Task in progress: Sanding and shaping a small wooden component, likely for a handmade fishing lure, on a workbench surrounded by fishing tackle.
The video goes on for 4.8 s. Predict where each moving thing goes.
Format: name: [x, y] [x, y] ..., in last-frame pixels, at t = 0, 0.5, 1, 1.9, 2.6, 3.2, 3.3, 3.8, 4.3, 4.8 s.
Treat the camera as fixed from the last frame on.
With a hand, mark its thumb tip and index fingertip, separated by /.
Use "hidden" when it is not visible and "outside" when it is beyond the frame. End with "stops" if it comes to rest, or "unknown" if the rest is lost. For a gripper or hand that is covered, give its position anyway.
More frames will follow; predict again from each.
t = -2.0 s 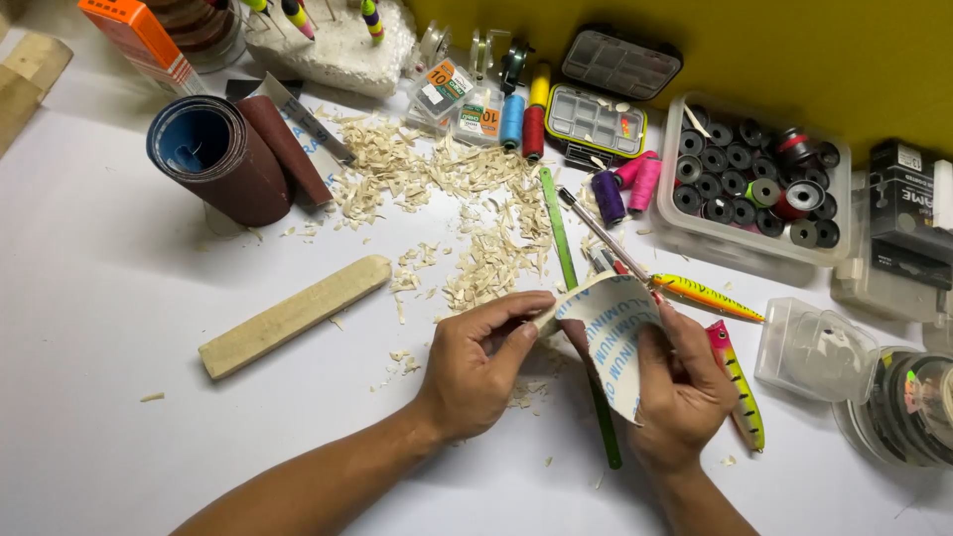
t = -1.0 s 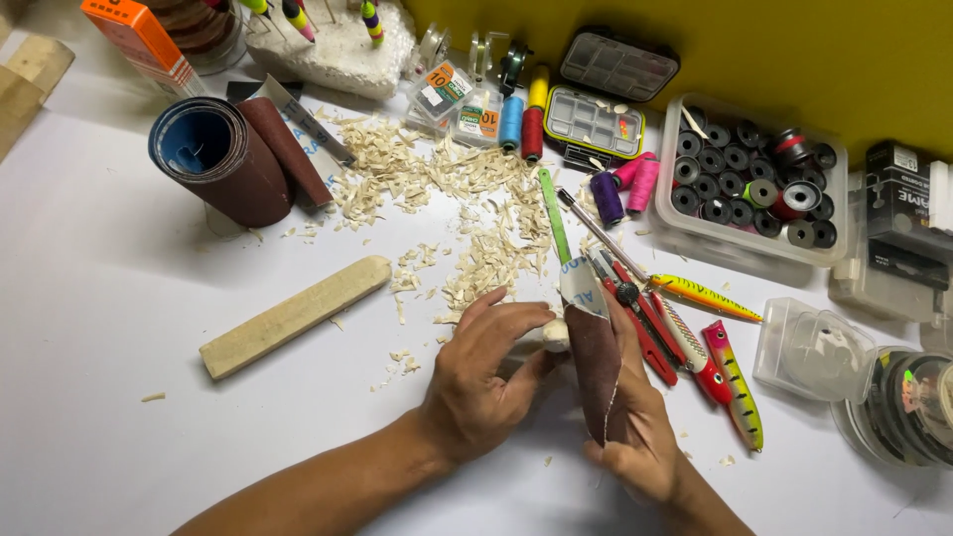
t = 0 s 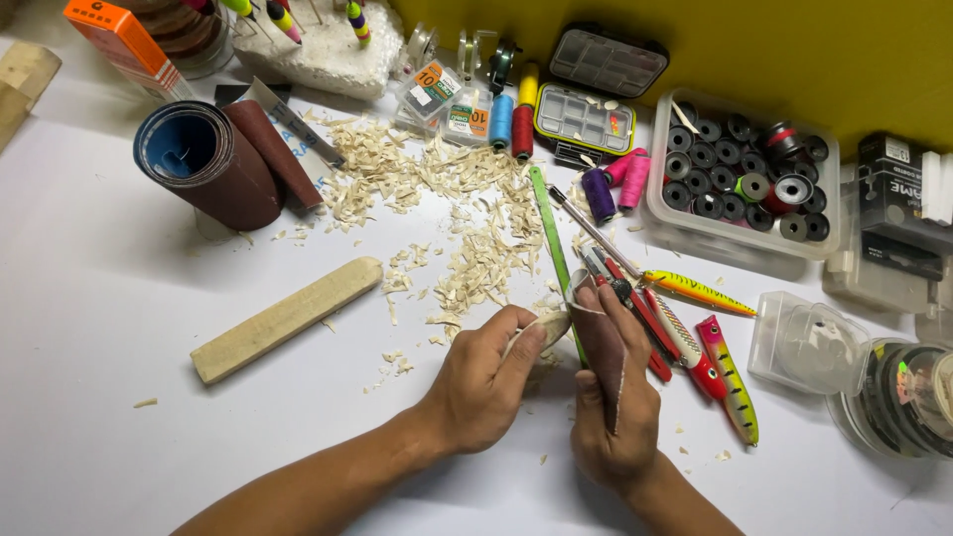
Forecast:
folded maroon sandpaper piece: [599, 350] [547, 351] [590, 339] [608, 345] [585, 363] [617, 328] [592, 359] [599, 346] [602, 302] [618, 300]
left hand: [538, 331]/[536, 353] [531, 327]/[551, 359] [538, 324]/[521, 359] [545, 327]/[521, 371] [545, 337]/[547, 384] [548, 337]/[521, 380] [553, 338]/[531, 386] [550, 336]/[535, 380] [548, 337]/[544, 377] [545, 331]/[524, 372]
right hand: [588, 368]/[594, 305] [553, 383]/[527, 347] [577, 353]/[575, 320] [575, 374]/[585, 348] [588, 378]/[578, 364] [594, 339]/[613, 297] [594, 368]/[593, 349] [571, 360]/[577, 307] [607, 346]/[625, 314] [615, 332]/[645, 329]

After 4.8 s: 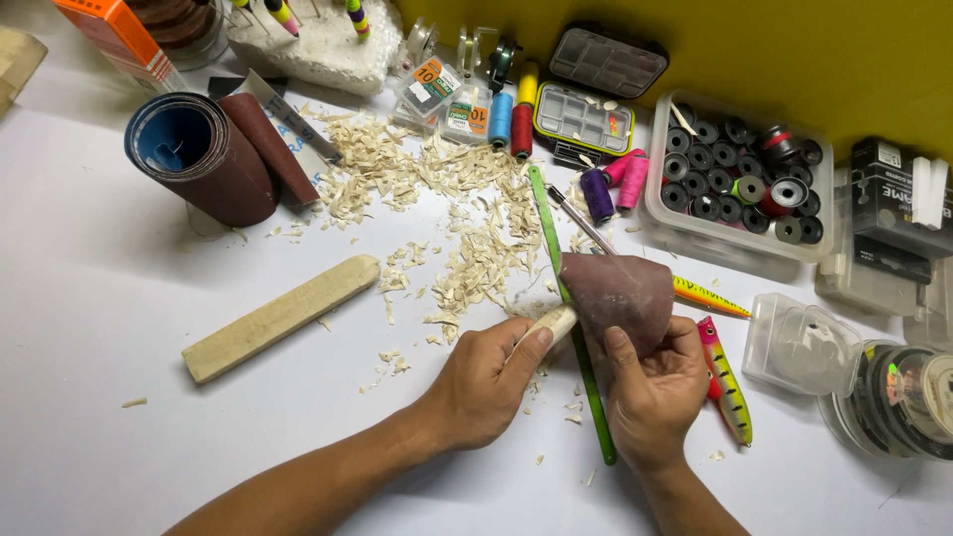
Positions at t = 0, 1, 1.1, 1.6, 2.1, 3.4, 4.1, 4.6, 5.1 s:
folded maroon sandpaper piece: [616, 301] [612, 307] [610, 310] [599, 332] [595, 336] [613, 306] [612, 308] [610, 307] [606, 315]
small carved wooden lure body: [546, 331] [558, 347] [556, 347] stops
left hand: [544, 331]/[523, 372] [564, 373]/[549, 346] [557, 369]/[539, 360] [554, 359]/[529, 366] [546, 359]/[523, 367] [553, 368]/[529, 378] [555, 367]/[533, 374] stops
right hand: [614, 333]/[644, 330] [597, 338]/[600, 374] [600, 338]/[600, 318] [583, 354]/[590, 383] [574, 355]/[574, 338] [599, 327]/[634, 400] [600, 326]/[632, 396] [602, 329]/[626, 367] [597, 335]/[615, 379]

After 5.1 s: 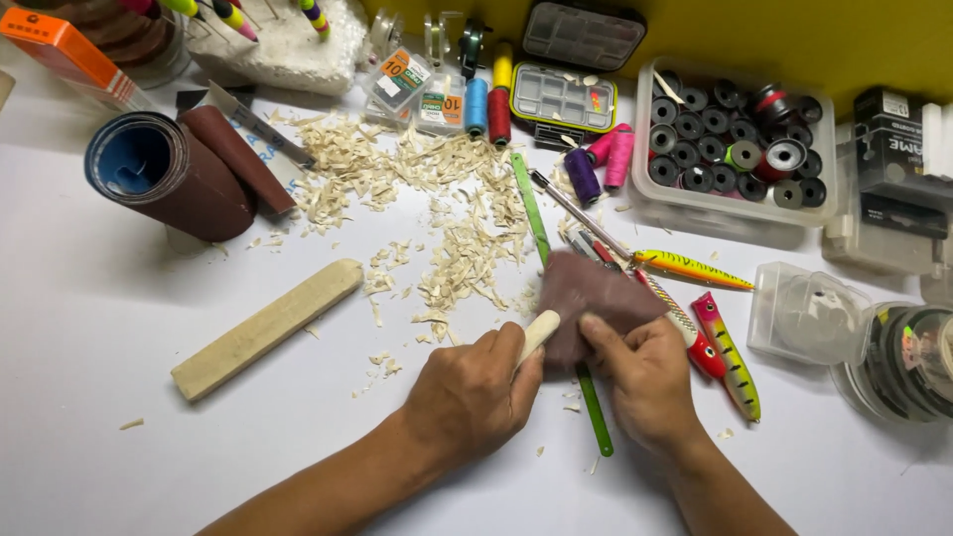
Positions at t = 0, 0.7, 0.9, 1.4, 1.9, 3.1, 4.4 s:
folded maroon sandpaper piece: [593, 299] [584, 320] [608, 297] [599, 301] [595, 298] [557, 332] [514, 333]
small carved wooden lure body: [536, 333] [534, 335] [535, 335] [538, 339] [539, 337] [537, 370] [560, 322]
left hand: [538, 354]/[513, 363] [536, 355]/[512, 361] [540, 356]/[513, 365] [543, 357]/[518, 365] [540, 357]/[518, 366] [553, 382]/[532, 358] [535, 356]/[529, 314]
right hand: [585, 321]/[605, 365] [565, 347]/[610, 404] [583, 332]/[618, 403] [582, 324]/[624, 387] [578, 319]/[574, 363] [527, 389]/[536, 337] [576, 321]/[572, 300]

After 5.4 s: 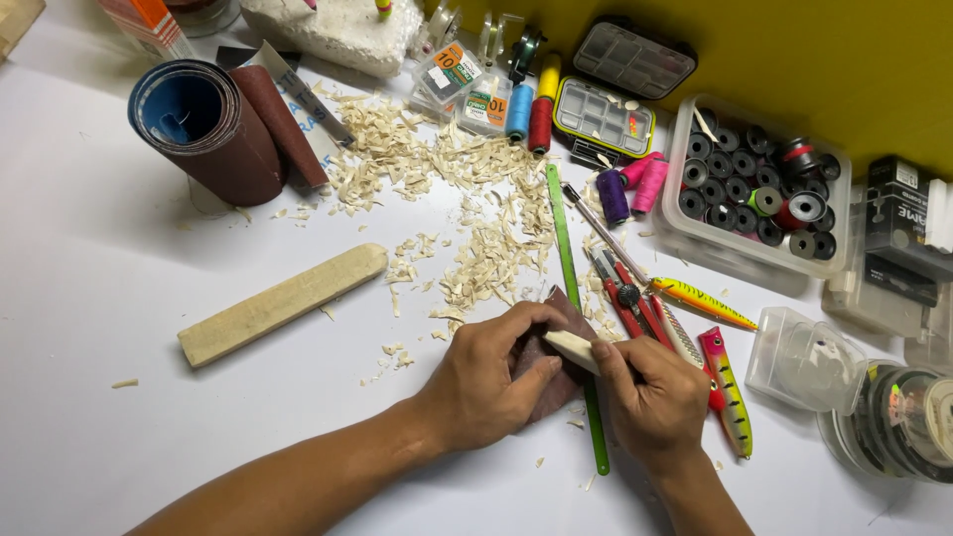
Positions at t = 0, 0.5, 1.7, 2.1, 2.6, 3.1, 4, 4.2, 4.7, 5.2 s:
folded maroon sandpaper piece: [548, 363] [546, 390] [552, 359] [557, 339] [556, 341] [548, 353] [552, 339] [558, 338] [548, 356] [553, 356]
small carved wooden lure body: [576, 350] [563, 344] [576, 334] [556, 354] [561, 355] [565, 346] [557, 353] [550, 361] [567, 345] [583, 336]
left hand: [551, 361]/[562, 331] [561, 353]/[565, 334] [542, 362]/[560, 300] [539, 362]/[564, 308] [542, 361]/[559, 318] stops
right hand: [601, 344]/[600, 357] [574, 363]/[572, 332] [588, 344]/[581, 320] [570, 365]/[561, 340] [573, 366]/[567, 343] [576, 360]/[571, 333] [569, 364]/[560, 341] [559, 374]/[552, 346] [580, 358]/[573, 333] [595, 345]/[587, 324]

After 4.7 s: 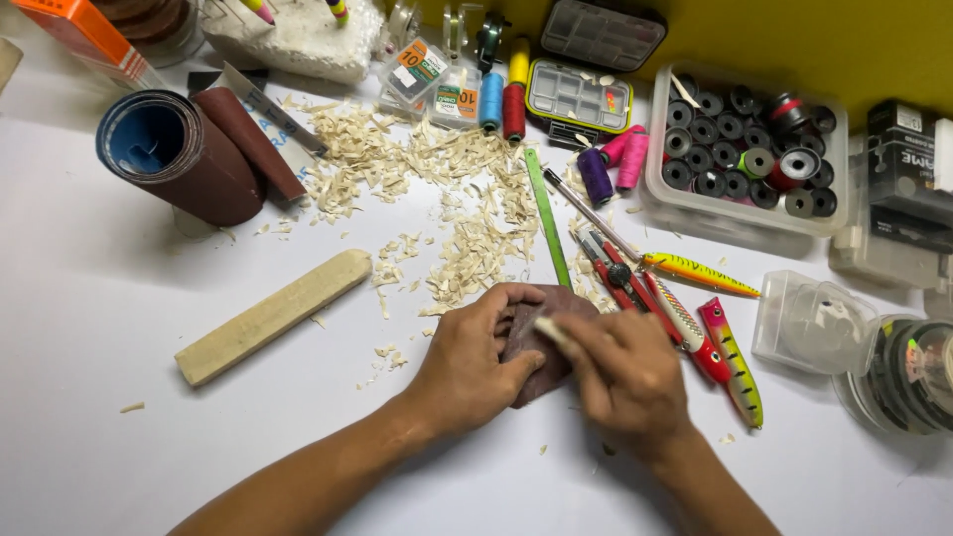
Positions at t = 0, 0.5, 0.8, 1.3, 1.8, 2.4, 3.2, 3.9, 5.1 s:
folded maroon sandpaper piece: [536, 342] [541, 342] [543, 323] [545, 323] [539, 330] [544, 326] [536, 344] stops
small carved wooden lure body: [552, 331] [568, 320] [537, 345] [536, 350] [546, 341] [539, 346] [555, 328] stops
right hand: [567, 343]/[557, 318] [581, 328]/[570, 308] [550, 357]/[539, 335] [548, 359]/[538, 336] [558, 350]/[549, 328] [551, 356]/[541, 336] [570, 338]/[555, 317] [568, 339]/[558, 315] [573, 335]/[564, 311]

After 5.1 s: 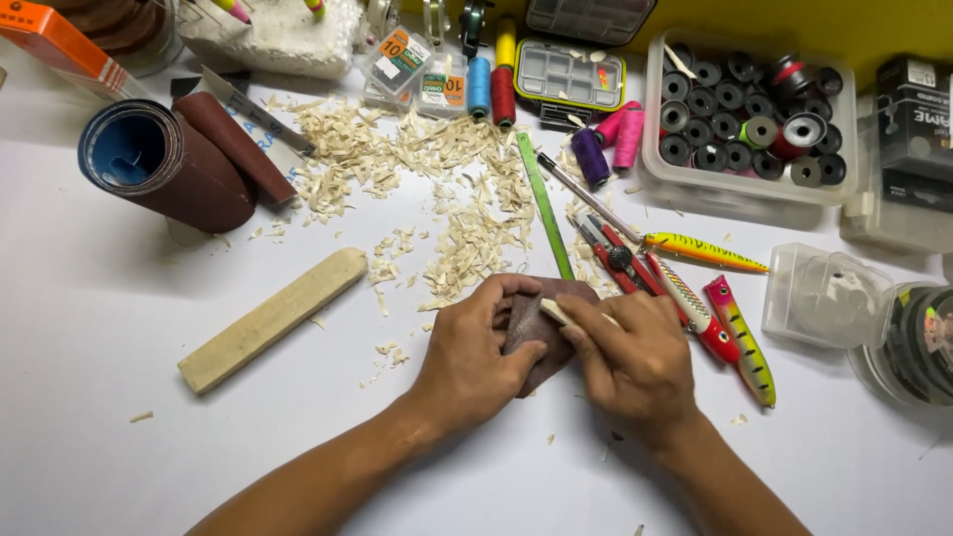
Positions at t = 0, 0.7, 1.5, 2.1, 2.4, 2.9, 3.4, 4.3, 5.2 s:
folded maroon sandpaper piece: [538, 331] [538, 330] [528, 361] [580, 341] [592, 333] [603, 378] [577, 268] [589, 313] [591, 303]
small carved wooden lure body: [560, 313] [554, 312] [555, 344] [616, 303] [636, 299] [640, 302] [619, 244] [611, 274] [610, 286]
left hand: [538, 347]/[541, 290] [534, 341]/[539, 291] [528, 383]/[544, 318] [607, 366]/[624, 278] [634, 368]/[655, 308] [592, 398]/[661, 288] [602, 304]/[608, 214] [581, 347]/[630, 267] [632, 342]/[634, 270]
right hand: [573, 323]/[562, 299] [569, 323]/[557, 301] [573, 358]/[555, 329] [631, 314]/[632, 279] [653, 306]/[656, 276] [657, 308]/[664, 278] [627, 251]/[634, 222] [617, 277]/[625, 258] [617, 291]/[624, 263]

